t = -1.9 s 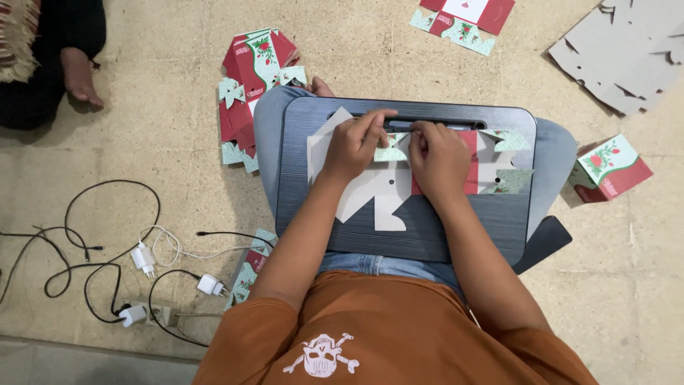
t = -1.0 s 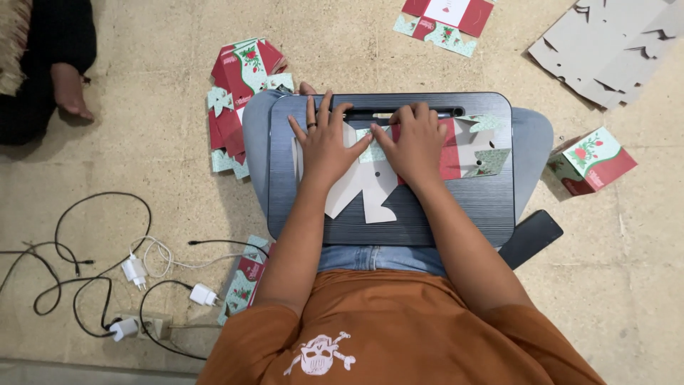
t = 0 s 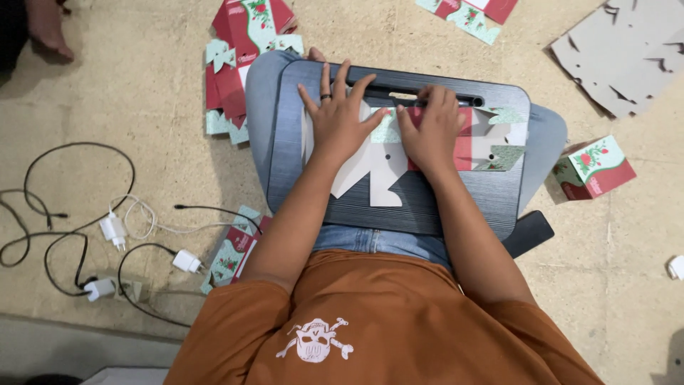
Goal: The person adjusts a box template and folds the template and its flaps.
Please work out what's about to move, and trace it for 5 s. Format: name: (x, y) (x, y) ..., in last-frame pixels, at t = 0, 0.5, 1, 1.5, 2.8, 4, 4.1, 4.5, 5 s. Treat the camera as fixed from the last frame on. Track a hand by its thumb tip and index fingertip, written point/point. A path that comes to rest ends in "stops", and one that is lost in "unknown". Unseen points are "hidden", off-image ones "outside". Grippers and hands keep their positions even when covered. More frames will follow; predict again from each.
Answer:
red and mint floral cardboard box template: (408, 144) (408, 143) (408, 142) (410, 140) (416, 135) (405, 126) stops
left hand: (387, 109)/(373, 78) (383, 107)/(369, 75) (384, 107)/(369, 77) (387, 110)/(373, 81) (391, 140)/(394, 101) (340, 117)/(340, 111) (336, 117)/(338, 112) (327, 126)/(330, 111) (326, 160)/(320, 129)
right hand: (402, 108)/(419, 98) (392, 197)/(412, 124) (385, 220)/(389, 166) (395, 167)/(404, 152) (372, 165)/(408, 151) (355, 120)/(347, 105) (354, 119)/(348, 105) (349, 119)/(345, 107) (354, 114)/(346, 108)

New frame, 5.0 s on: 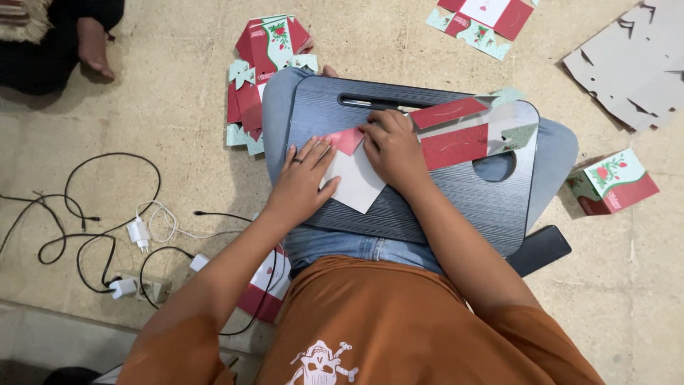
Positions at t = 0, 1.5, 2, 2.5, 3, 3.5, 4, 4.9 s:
left hand: (339, 179)/(335, 150) (326, 174)/(323, 157) (332, 181)/(325, 164) (349, 198)/(331, 154) (325, 184)/(314, 139) (443, 187)/(463, 152) (447, 165)/(461, 155) (454, 170)/(459, 147)
right hand: (367, 136)/(360, 130) (362, 141)/(356, 130) (363, 142)/(359, 131) (359, 153)/(357, 142) (473, 164)/(506, 146) (494, 170)/(527, 145) (503, 179)/(533, 158) (486, 176)/(497, 153)

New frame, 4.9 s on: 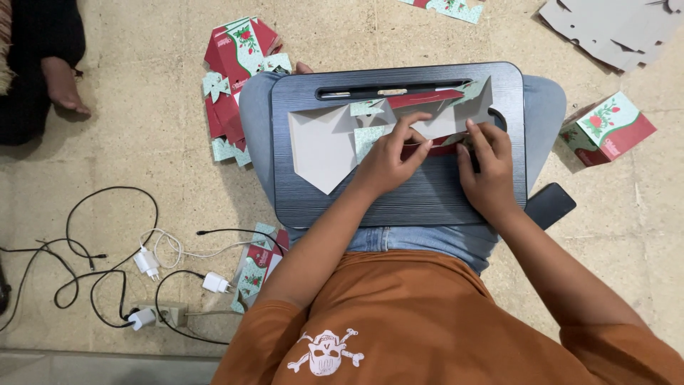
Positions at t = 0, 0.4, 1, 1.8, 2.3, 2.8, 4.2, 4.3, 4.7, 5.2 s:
left hand: (429, 143)/(430, 119) (432, 145)/(436, 142) (432, 151)/(437, 143) (433, 160)/(432, 155) (439, 174)/(434, 167) (433, 164)/(429, 158) (431, 160)/(431, 143) (431, 160)/(429, 145) (433, 159)/(430, 152) (432, 169)/(429, 167)
right hand: (464, 143)/(470, 117) (475, 140)/(471, 123) (466, 146)/(458, 137) (457, 161)/(452, 146) (466, 105)/(465, 102) (486, 95)/(492, 83) (460, 146)/(459, 141) (458, 147)/(457, 141) (441, 158)/(436, 146) (448, 96)/(454, 65)

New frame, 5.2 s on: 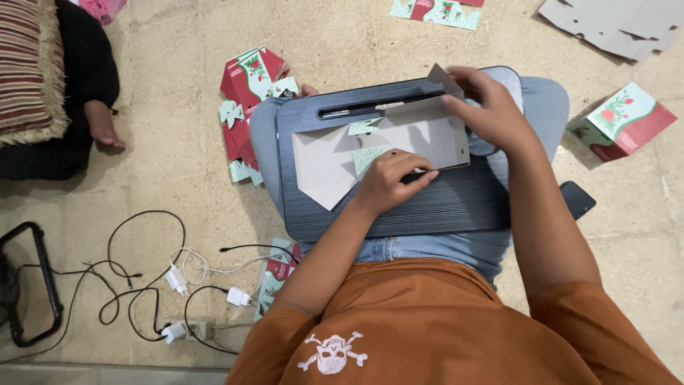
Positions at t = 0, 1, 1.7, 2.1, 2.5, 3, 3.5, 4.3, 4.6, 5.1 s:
red and mint floral cardboard box template: (385, 144) (362, 145) (401, 127) (412, 117) (416, 113) (405, 101) (409, 102) (419, 103) (420, 106) (424, 110)
left hand: (436, 175)/(433, 172) (387, 189)/(395, 188) (345, 145)/(348, 154) (313, 138)/(336, 130) (410, 189)/(414, 167) (377, 172)/(385, 168) (367, 158)/(368, 155) (362, 154)/(360, 153) (367, 156)/(365, 153) (379, 158)/(389, 139)
right hand: (446, 102)/(450, 72) (434, 108)/(417, 106) (422, 129)/(418, 94) (417, 131)/(425, 91) (422, 124)/(434, 100) (402, 147)/(411, 111) (398, 138)/(406, 133) (391, 151)/(383, 138) (392, 150)/(387, 135) (418, 134)/(413, 109)

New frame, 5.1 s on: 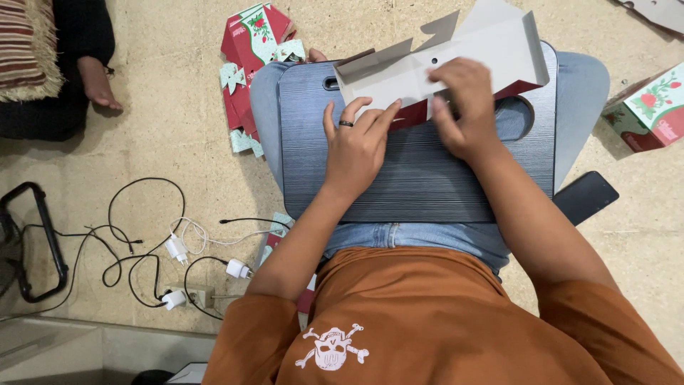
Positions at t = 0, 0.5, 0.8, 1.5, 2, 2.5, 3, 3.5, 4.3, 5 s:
red and mint floral cardboard box template: (438, 73) (434, 73) (436, 76) (448, 65) (450, 64) (463, 55) (451, 53) (423, 79) (412, 74) (368, 54)
left hand: (385, 125)/(398, 104) (385, 127)/(389, 120) (389, 138)/(393, 131) (393, 112)/(394, 97) (387, 104)/(391, 107) (407, 115)/(408, 118) (408, 120)/(409, 117) (348, 121)/(345, 94) (380, 116)/(379, 86) (361, 99)/(354, 89)
right hand: (429, 100)/(427, 71) (467, 89)/(453, 81) (463, 83)/(455, 74) (471, 100)/(472, 89) (482, 95)/(480, 88) (450, 105)/(444, 100) (432, 114)/(422, 111) (423, 134)/(441, 118) (412, 107)/(415, 88) (402, 103)/(391, 95)

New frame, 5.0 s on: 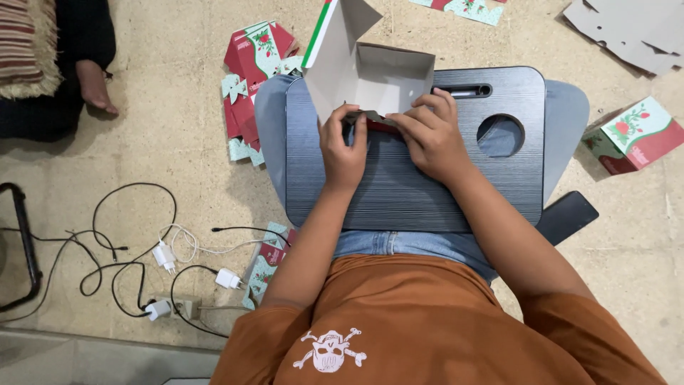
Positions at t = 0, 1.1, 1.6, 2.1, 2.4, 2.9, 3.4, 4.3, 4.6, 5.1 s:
red and mint floral cardboard box template: (369, 77) (366, 94) (394, 158) (412, 133) (419, 139) (421, 133) (426, 142) (426, 139) (425, 135) (417, 145)
left hand: (361, 118)/(355, 108) (350, 119)/(331, 94) (362, 140)/(339, 105) (369, 67)/(352, 80) (361, 64)/(393, 61) (408, 78)/(414, 78) (389, 72)/(394, 96) (395, 76)/(387, 105) (398, 80)/(388, 105) (396, 80)/(395, 68)
right hand: (399, 123)/(389, 115) (451, 129)/(447, 99) (410, 110)/(407, 104) (443, 77)/(440, 95) (460, 78)/(457, 104) (448, 69)/(449, 91) (463, 69)/(456, 91) (462, 64)/(457, 80) (460, 60)/(453, 71) (458, 62)/(452, 63)

